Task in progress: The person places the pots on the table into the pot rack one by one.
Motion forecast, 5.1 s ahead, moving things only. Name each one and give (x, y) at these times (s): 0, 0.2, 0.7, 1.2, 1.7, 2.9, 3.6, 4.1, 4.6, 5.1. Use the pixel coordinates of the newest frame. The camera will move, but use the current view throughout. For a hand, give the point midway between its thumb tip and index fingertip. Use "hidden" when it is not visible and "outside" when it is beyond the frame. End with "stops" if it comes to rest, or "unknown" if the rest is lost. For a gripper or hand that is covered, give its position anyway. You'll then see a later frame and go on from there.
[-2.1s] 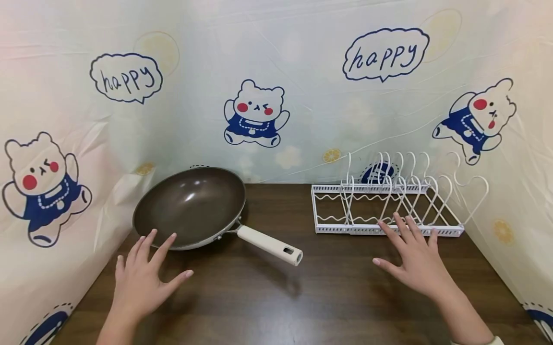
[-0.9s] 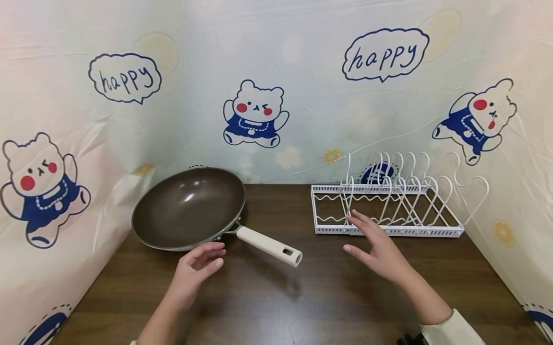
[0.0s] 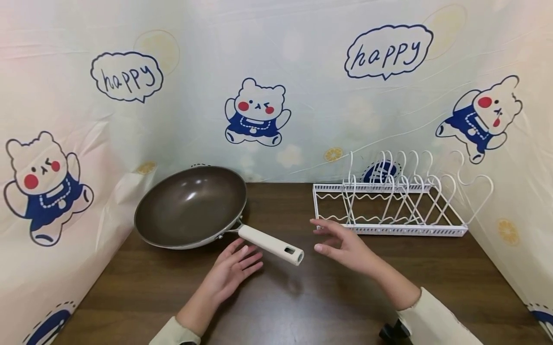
white frying pan with dark interior and cream handle: (195, 208) (195, 208) (196, 208) (197, 208) (200, 204) (193, 187) (199, 185) (204, 182) (217, 185) (230, 181)
left hand: (238, 243) (243, 237) (245, 233) (246, 238) (247, 246) (250, 251) (251, 257) (253, 261) (255, 267) (258, 263)
right hand: (305, 235) (297, 239) (284, 247) (281, 259) (275, 272) (269, 282) (269, 291) (269, 297) (270, 307) (274, 307)

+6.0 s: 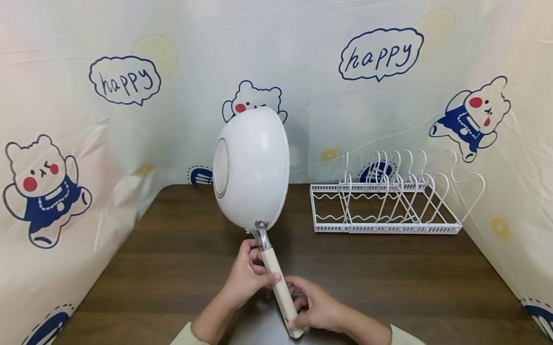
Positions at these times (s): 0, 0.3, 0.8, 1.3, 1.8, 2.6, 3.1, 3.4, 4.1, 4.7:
white frying pan with dark interior and cream handle: (252, 172) (268, 171) (291, 166) (318, 162) (349, 155) (388, 144) (415, 138) (433, 134) (428, 152) (412, 174)
left hand: (264, 261) (271, 260) (283, 256) (298, 253) (315, 248) (338, 237) (353, 233) (362, 230) (365, 235) (359, 243)
right hand: (276, 306) (278, 307) (286, 301) (295, 298) (308, 293) (326, 281) (339, 277) (348, 273) (349, 275) (342, 279)

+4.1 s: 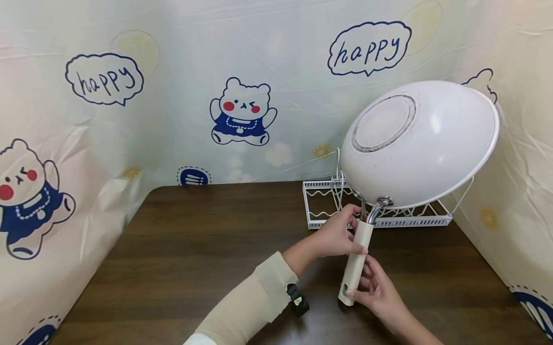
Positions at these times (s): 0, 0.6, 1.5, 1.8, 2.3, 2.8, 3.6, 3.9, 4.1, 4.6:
white frying pan with dark interior and cream handle: (418, 147) (403, 169) (398, 176) (397, 176) (398, 178) (395, 178) (385, 173) (382, 168) (380, 168) hidden
left hand: (358, 232) (352, 240) (346, 241) (346, 237) (346, 243) (352, 248) (354, 248) (364, 245) (368, 247) unknown
right hand: (343, 273) (336, 277) (327, 274) (327, 273) (327, 281) (339, 293) (345, 296) (363, 294) (371, 296) unknown

